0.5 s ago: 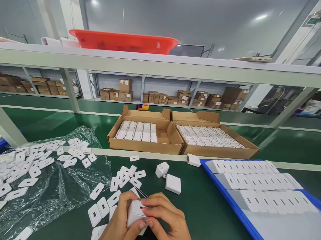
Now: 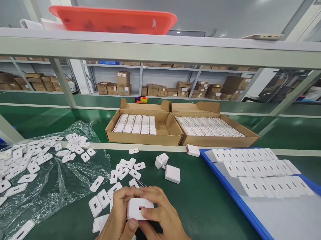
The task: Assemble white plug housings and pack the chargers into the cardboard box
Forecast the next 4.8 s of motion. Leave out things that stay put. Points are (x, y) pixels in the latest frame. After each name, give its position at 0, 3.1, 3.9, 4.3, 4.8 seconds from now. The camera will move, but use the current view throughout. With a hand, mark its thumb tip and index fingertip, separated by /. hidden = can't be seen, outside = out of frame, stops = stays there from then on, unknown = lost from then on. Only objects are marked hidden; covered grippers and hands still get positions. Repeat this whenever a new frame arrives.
white charger housing: (173, 174) (165, 185) (140, 211) (133, 199) (121, 190)
right hand: (142, 215)/(142, 216) (167, 192)/(161, 174) (147, 211)/(142, 209) (139, 200)/(139, 200) unknown

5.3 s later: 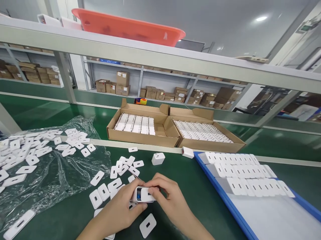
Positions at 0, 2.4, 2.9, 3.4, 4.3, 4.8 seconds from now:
white charger housing: (142, 195) (320, 215) (297, 203) (292, 190) stops
white charger housing: (158, 159) (158, 159) (158, 159) (158, 159) (132, 185) (139, 202)
white slotted end cap: (147, 225) (147, 225) (147, 225) (147, 225) (155, 221) hidden
right hand: (151, 185)/(144, 189) outside (299, 197)/(297, 198) (204, 164)/(195, 158) (155, 217)/(151, 217) (142, 202)/(149, 206)

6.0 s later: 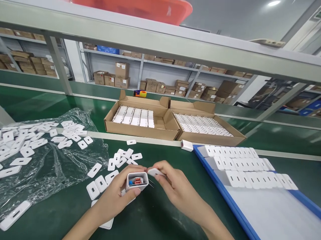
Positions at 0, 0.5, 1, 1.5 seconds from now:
white charger housing: (136, 181) (137, 191) (137, 194) (135, 194)
white slotted end cap: (156, 173) (142, 181) (143, 184) (140, 185)
left hand: (139, 184)/(144, 173) (142, 192)/(142, 174) (142, 197)/(139, 171) (139, 193)/(136, 181)
right hand: (156, 173)/(151, 175) (145, 180)/(137, 175) (152, 183)/(144, 182) (147, 185)/(140, 186)

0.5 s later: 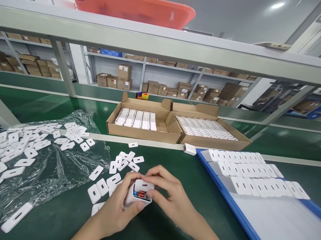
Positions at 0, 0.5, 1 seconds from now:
left hand: (143, 198)/(143, 179) (143, 203)/(140, 175) (140, 198)/(137, 186)
right hand: (147, 185)/(138, 180) (154, 189)/(146, 187) (148, 191)/(141, 192)

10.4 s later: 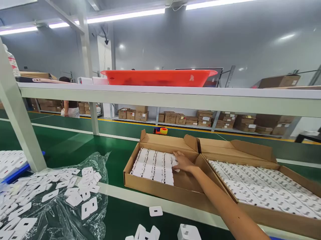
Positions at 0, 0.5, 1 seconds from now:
white charger housing: (175, 162) (175, 162) (198, 163)
right hand: (172, 162)/(171, 155) (173, 158)/(172, 154) (196, 165)/(196, 156)

